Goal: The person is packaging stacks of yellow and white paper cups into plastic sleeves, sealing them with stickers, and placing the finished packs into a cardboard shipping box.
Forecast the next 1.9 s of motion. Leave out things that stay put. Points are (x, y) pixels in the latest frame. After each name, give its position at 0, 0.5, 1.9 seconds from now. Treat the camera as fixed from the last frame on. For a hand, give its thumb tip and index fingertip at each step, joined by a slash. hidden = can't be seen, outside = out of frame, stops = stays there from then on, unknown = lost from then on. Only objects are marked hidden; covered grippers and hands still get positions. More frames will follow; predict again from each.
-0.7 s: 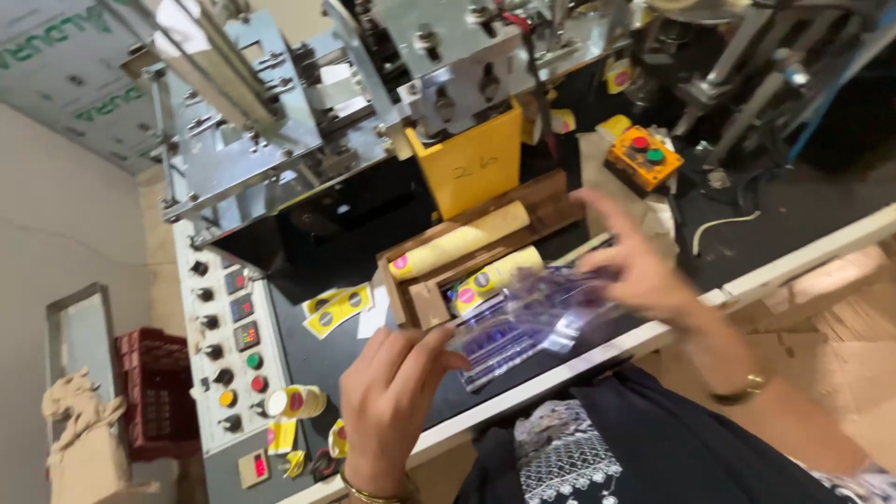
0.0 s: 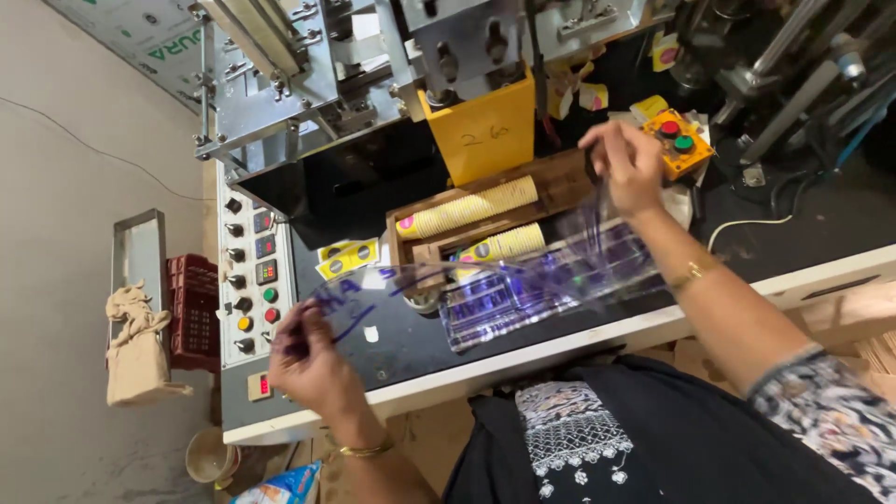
clear plastic sleeve with purple print: (483, 277) (520, 326) (652, 269)
left hand: (315, 309)/(310, 303) (486, 322)/(489, 301) (493, 260)/(496, 271)
right hand: (605, 129)/(582, 144) (505, 342)/(479, 279) (819, 244)/(802, 258)

